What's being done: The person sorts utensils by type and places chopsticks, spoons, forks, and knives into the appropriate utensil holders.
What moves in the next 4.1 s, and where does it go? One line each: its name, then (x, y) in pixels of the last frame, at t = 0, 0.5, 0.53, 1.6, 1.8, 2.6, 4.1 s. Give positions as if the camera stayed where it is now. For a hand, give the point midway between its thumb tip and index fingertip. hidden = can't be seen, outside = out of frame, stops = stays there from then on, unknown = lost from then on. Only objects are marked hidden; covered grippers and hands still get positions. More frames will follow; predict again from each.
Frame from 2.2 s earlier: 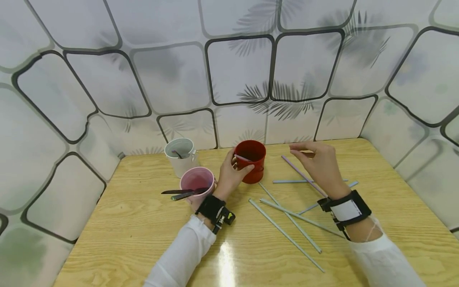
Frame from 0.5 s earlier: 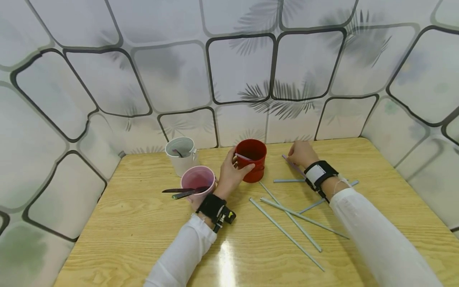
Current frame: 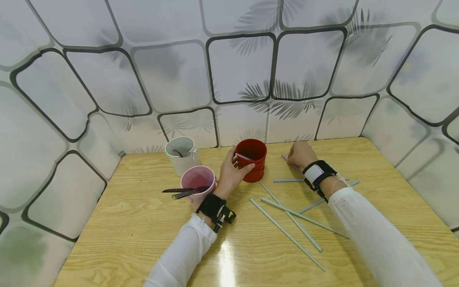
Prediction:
purple chopstick: (286, 159) (285, 159) (285, 159) (273, 139) (270, 135) (266, 128) (255, 143)
right hand: (288, 161) (290, 162) (290, 162) (276, 143) (272, 139) (266, 131) (256, 143)

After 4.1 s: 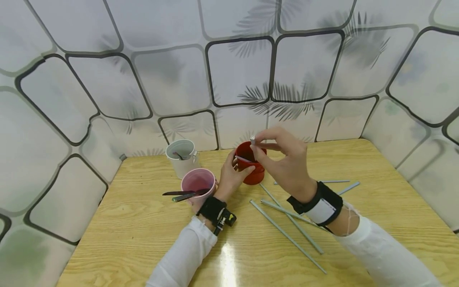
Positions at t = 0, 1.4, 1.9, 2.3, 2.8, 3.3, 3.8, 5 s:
purple chopstick: (254, 145) (247, 160) stops
right hand: (255, 145) (246, 162) (247, 162) (252, 161) (270, 157) (296, 147) (287, 164) (284, 184)

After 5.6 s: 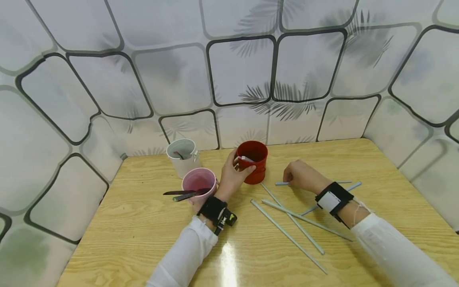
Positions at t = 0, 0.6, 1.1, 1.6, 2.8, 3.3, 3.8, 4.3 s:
blue chopstick: (285, 183) (284, 178) (277, 170) (279, 155) (288, 158) (274, 158) (264, 152) (254, 155)
right hand: (286, 184) (285, 178) (280, 171) (280, 157) (294, 157) (279, 159) (266, 148) (255, 156)

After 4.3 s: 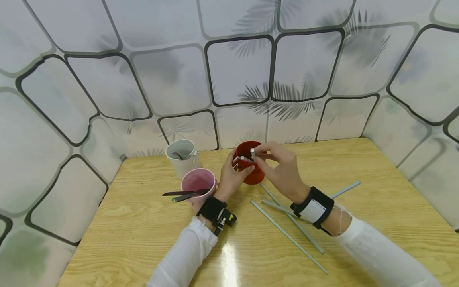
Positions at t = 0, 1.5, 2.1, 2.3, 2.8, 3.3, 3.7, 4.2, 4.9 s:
blue chopstick: (253, 155) (245, 160) stops
pale green chopstick: (287, 211) (287, 211) (287, 211) (287, 211) (287, 211) (287, 211) (287, 211) (287, 211) (269, 202)
right hand: (254, 156) (286, 151) (332, 135) (319, 142) (298, 154) (282, 166) (269, 180) (268, 198) (270, 204)

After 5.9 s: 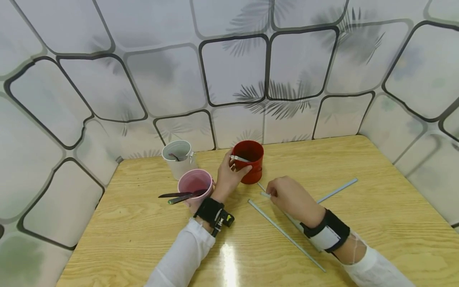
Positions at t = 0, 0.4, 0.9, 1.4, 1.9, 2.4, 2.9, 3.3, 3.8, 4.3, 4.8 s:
pale green chopstick: (267, 195) (274, 180) (281, 165) (291, 156) (280, 148) (261, 152) (252, 154) (247, 156) (246, 157) (245, 158) (244, 159)
right hand: (271, 195) (277, 182) (282, 167) (292, 142) (291, 143) (267, 149) (253, 155) (249, 157) (248, 159) (246, 161) (243, 161)

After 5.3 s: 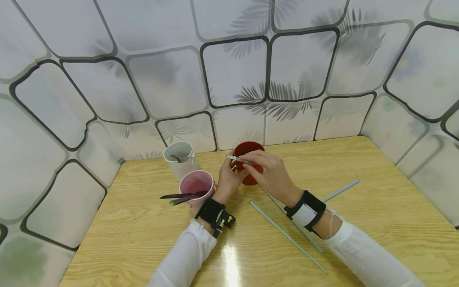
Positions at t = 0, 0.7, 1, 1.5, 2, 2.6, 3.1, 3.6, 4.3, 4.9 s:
blue chopstick: (330, 198) (330, 198) (330, 198) (330, 198) (330, 198) (330, 198) (330, 198) (304, 212) (348, 192) (349, 197)
right hand: (241, 164) (261, 155) (272, 158) (282, 173) (286, 187) (298, 201) (303, 209) (305, 211) (306, 209) (303, 202)

